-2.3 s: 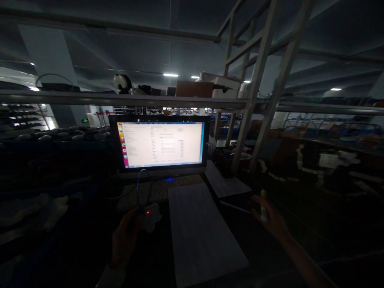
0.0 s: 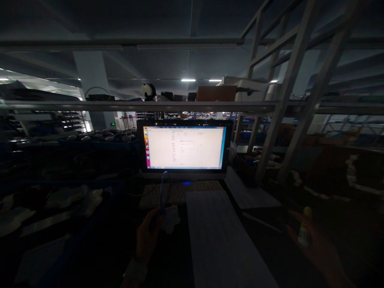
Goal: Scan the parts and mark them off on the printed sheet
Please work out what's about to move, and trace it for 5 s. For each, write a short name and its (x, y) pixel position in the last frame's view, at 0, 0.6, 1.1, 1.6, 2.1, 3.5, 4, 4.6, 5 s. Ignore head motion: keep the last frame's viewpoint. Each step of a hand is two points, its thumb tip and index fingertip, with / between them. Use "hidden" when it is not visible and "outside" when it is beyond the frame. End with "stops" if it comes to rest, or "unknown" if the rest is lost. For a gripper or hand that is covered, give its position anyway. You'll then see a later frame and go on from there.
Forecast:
yellow and white marker pen: (305, 226) (304, 225) (256, 203) (243, 202) (241, 196) (238, 196) (232, 193) (237, 193) (235, 197)
blue cable with plug: (163, 181) (163, 180) (134, 184) (128, 186) stops
left hand: (161, 216)/(159, 211) (161, 216)/(160, 210) (148, 213)/(143, 210) (147, 213)/(140, 212) stops
right hand: (288, 226)/(289, 213) (288, 226)/(290, 214) (252, 197)/(246, 193) (245, 200)/(243, 200) (255, 197)/(241, 194) (251, 201)/(237, 193) stops

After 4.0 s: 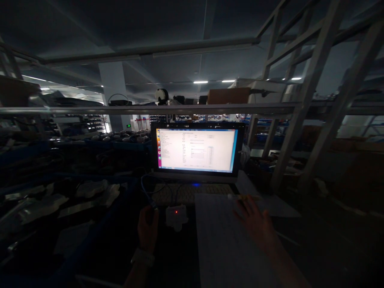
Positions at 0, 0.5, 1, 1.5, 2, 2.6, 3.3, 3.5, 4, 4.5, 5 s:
yellow and white marker pen: (243, 198) (248, 198) (246, 202) (250, 198) (249, 202) (246, 204) (250, 210) (251, 209) (245, 198) (250, 203) (247, 194)
right hand: (266, 207)/(249, 196) (265, 208)/(249, 199) (265, 207)/(249, 197) (267, 208)/(251, 198) (270, 208)/(250, 198) (270, 208)/(252, 199) (256, 206)/(254, 208) (259, 207)/(256, 207) (269, 204)/(253, 198) (273, 205)/(256, 198) (280, 206)/(255, 198)

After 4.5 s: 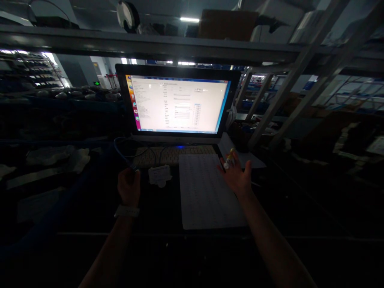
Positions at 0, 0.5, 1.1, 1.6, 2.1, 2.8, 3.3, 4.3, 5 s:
yellow and white marker pen: (229, 159) (228, 151) (226, 160) (226, 160) (230, 162) (230, 156) (228, 157) (224, 157) (222, 155)

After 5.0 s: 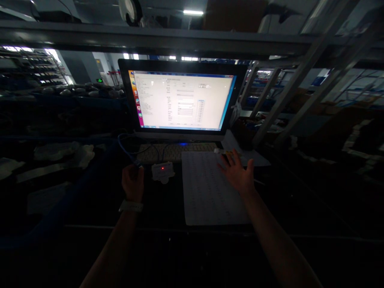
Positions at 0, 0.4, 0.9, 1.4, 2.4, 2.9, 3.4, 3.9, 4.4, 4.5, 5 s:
yellow and white marker pen: (226, 152) (232, 151) (228, 153) (228, 155) hidden hidden (211, 182) (219, 184) (208, 185) (211, 184) (210, 190)
right hand: (252, 157)/(234, 151) (252, 159)/(233, 153) (251, 159)/(233, 150) (237, 159)/(231, 156) unknown

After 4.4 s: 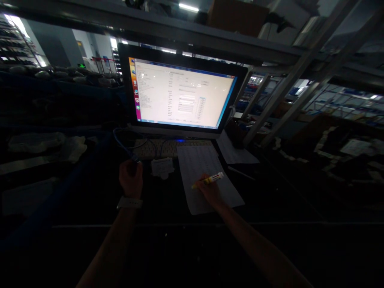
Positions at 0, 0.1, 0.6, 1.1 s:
right hand: (198, 181)/(202, 185) (200, 179)/(204, 184) (197, 189)/(203, 192) (196, 189)/(202, 192)

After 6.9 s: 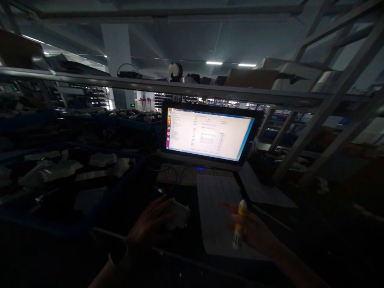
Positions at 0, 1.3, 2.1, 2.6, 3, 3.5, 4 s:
small white module with red LED: (178, 214) (189, 197) stops
left hand: (167, 228)/(174, 214) (183, 206)/(187, 199) stops

